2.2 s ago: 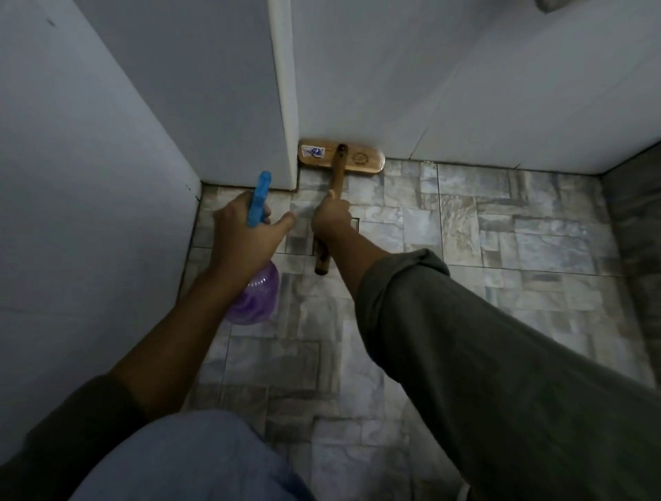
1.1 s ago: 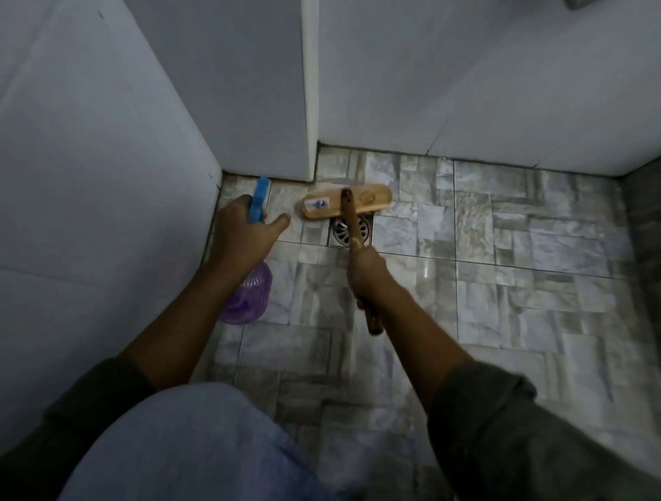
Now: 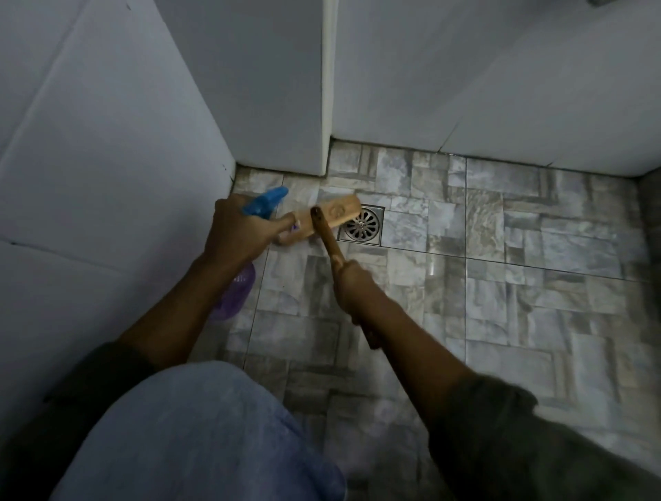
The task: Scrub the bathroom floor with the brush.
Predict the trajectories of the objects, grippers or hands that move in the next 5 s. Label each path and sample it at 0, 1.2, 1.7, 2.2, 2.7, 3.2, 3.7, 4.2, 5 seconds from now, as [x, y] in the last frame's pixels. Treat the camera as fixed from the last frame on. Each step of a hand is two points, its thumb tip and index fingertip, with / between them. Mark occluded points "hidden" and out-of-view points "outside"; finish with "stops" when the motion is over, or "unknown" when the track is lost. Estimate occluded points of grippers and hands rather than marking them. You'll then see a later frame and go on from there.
wooden scrub brush: [326, 236] [435, 199] [432, 193] [429, 189] [459, 184] [580, 216] [612, 270] [606, 283] [645, 292]
purple spray bottle with blue nozzle: [237, 271] [297, 255] [304, 255] [299, 256] [329, 213] [465, 235] [489, 266] [490, 270] [539, 251]
left hand: [296, 214]/[271, 220] [346, 209]/[322, 211] [356, 210]/[332, 215] [353, 209]/[328, 218] [402, 165]/[373, 169] [559, 184]/[502, 195] [567, 225]/[530, 228] [567, 236]/[527, 241] [648, 228]/[584, 223]
right hand: [335, 258]/[340, 275] [438, 220]/[431, 242] [432, 230]/[424, 246] [432, 214]/[426, 231] [471, 206]/[462, 216] [603, 225]/[603, 249] [612, 301]/[594, 313] [609, 315]/[590, 328] [651, 320]/[629, 338]

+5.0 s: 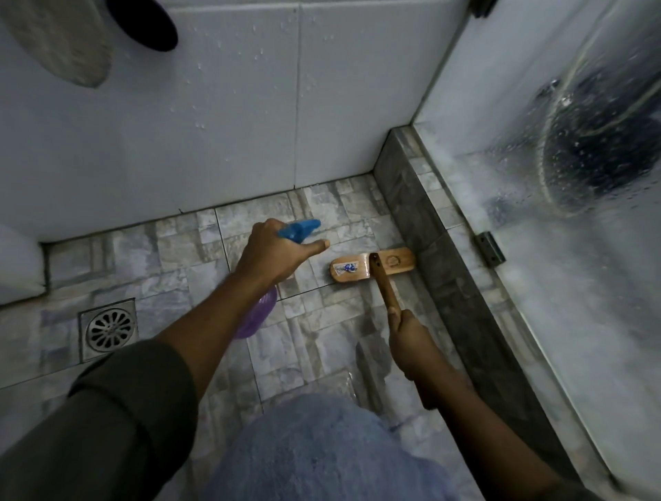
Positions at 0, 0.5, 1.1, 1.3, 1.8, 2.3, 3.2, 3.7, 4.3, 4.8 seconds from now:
wooden scrub brush: [382, 281] [354, 236] [323, 292] [304, 259] [264, 259] [252, 231] [245, 226] [243, 250] [254, 268] [294, 291]
purple spray bottle with blue nozzle: [258, 296] [228, 302] [173, 355] [167, 361] [156, 367] [146, 362] [146, 354] [145, 355] [140, 359] [138, 359]
left hand: [331, 240]/[297, 248] [284, 237]/[257, 253] [216, 273]/[203, 292] [211, 279]/[197, 301] [183, 292]/[177, 310] [165, 294]/[160, 313] [167, 283]/[162, 298] [165, 286]/[159, 300] [157, 292]/[152, 303] [148, 288]/[146, 299]
right hand: [391, 307]/[389, 326] [361, 267]/[365, 285] [331, 316]/[338, 335] [311, 276]/[319, 295] [271, 278]/[280, 297] [258, 244]/[268, 264] [249, 245]/[260, 264] [249, 267]/[258, 285] [262, 302]/[274, 318] [301, 321]/[311, 335]

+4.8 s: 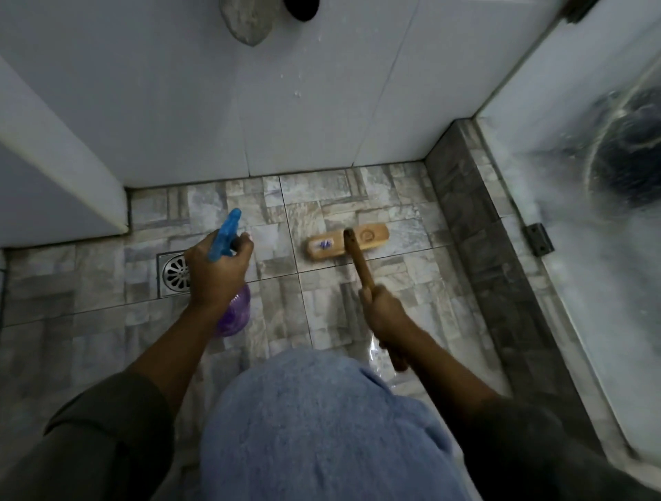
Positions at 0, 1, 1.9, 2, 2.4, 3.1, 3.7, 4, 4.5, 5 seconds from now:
wooden scrub brush: [357, 256] [401, 279] [429, 248] [427, 241] [415, 197] [412, 190] [374, 183] [352, 197] [323, 189] [322, 199]
purple spray bottle with blue nozzle: [228, 294] [241, 293] [241, 290] [240, 288] [240, 291] [243, 290] [238, 293] [238, 291] [233, 292] [237, 300]
left hand: [242, 233]/[237, 244] [262, 236]/[256, 246] [260, 233]/[255, 238] [258, 230]/[252, 235] [263, 234]/[255, 242] [267, 235]/[258, 245] [259, 236]/[252, 246] [259, 233]/[250, 244] [253, 235]/[246, 245] [271, 245]/[258, 254]
right hand: [363, 283]/[368, 298] [407, 307]/[411, 328] [433, 268]/[438, 292] [433, 264]/[438, 285] [418, 212]/[423, 235] [417, 200]/[423, 220] [374, 202]/[381, 222] [354, 216]/[361, 236] [322, 206]/[328, 224] [325, 215]/[333, 231]

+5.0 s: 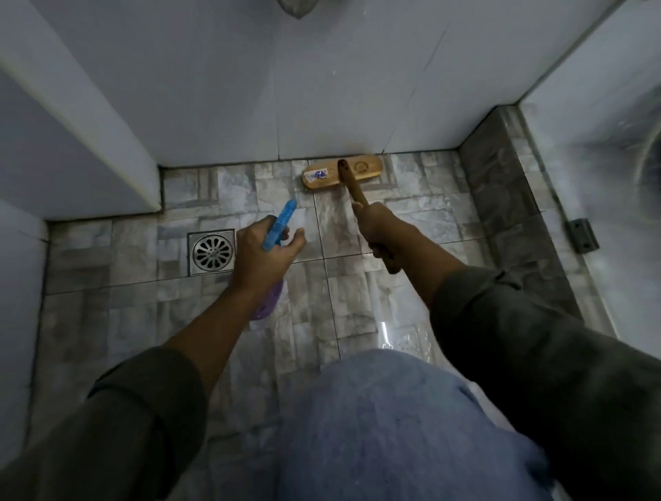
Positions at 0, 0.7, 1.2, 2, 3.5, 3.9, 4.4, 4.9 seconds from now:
wooden scrub brush: [352, 185] [441, 323] [493, 331] [495, 334] [478, 344] [479, 391] [476, 429] [469, 419]
purple spray bottle with blue nozzle: [265, 282] [275, 254] [302, 281] [319, 275] [321, 343] [301, 347] [298, 383] [288, 389]
left hand: [300, 229]/[288, 238] [347, 230]/[331, 226] [368, 258]/[352, 252] [395, 259]/[373, 253] [407, 325]/[376, 310] [381, 321]/[357, 312] [375, 363]/[364, 340] [358, 366]/[342, 363]
right hand: [355, 201]/[361, 219] [447, 353]/[453, 370] [499, 358]/[502, 378] [500, 360]/[508, 386] [486, 369]/[489, 385] [488, 421]/[489, 438] [493, 478]/[494, 495] [478, 455]/[478, 468]

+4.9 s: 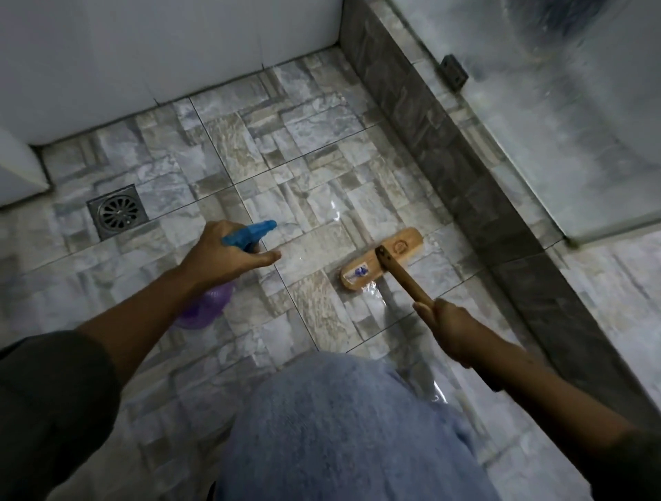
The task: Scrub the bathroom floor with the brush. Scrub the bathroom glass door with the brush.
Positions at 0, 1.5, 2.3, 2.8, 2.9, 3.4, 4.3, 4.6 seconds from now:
wooden scrub brush: [398, 272] [342, 279] [385, 249] [438, 231] [431, 224] [420, 204] hidden hidden
purple spray bottle with blue nozzle: [210, 291] [206, 276] [272, 260] [302, 249] [300, 250] [280, 245] hidden hidden
left hand: [275, 254]/[257, 256] [245, 228]/[225, 229] [321, 224]/[301, 220] [350, 213]/[333, 211] [349, 214]/[332, 211] [323, 204]/[307, 205] unknown
right hand: [409, 295]/[418, 310] [358, 310]/[374, 323] [395, 275]/[406, 292] [444, 252]/[449, 271] [439, 249]/[445, 270] [422, 220]/[427, 243] unknown

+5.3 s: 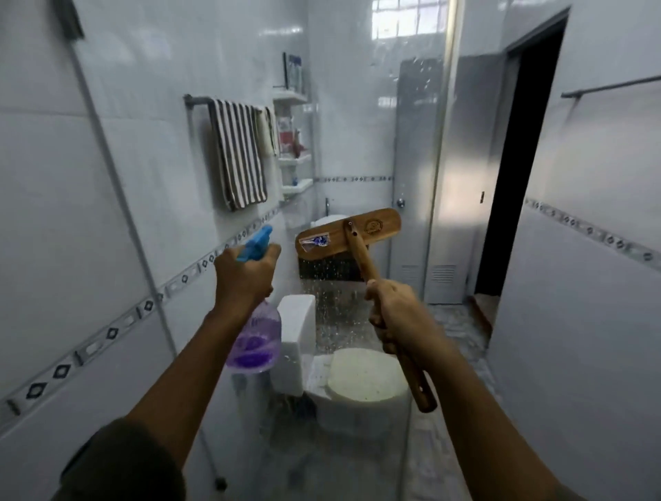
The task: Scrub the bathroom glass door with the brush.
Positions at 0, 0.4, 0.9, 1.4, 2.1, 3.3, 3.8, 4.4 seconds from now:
wooden scrub brush: [362, 255] [429, 180] [406, 188] [428, 180] [385, 132] [314, 89] [282, 123] [238, 183]
purple spray bottle with blue nozzle: [254, 320] [297, 233] [281, 235] [306, 220] [277, 205] [208, 205] [161, 208] [117, 207]
left hand: [275, 242]/[270, 253] [320, 149]/[309, 164] [320, 152]/[303, 168] [348, 126]/[330, 145] [309, 108]/[298, 131] [228, 121]/[225, 139] [188, 125]/[180, 143] [143, 129]/[135, 154]
right hand: [371, 282]/[364, 300] [430, 215]/[416, 237] [403, 222]/[390, 242] [426, 216]/[414, 233] [380, 147]/[373, 169] [309, 123]/[312, 147] [275, 144]/[280, 166] [233, 205]/[234, 221]

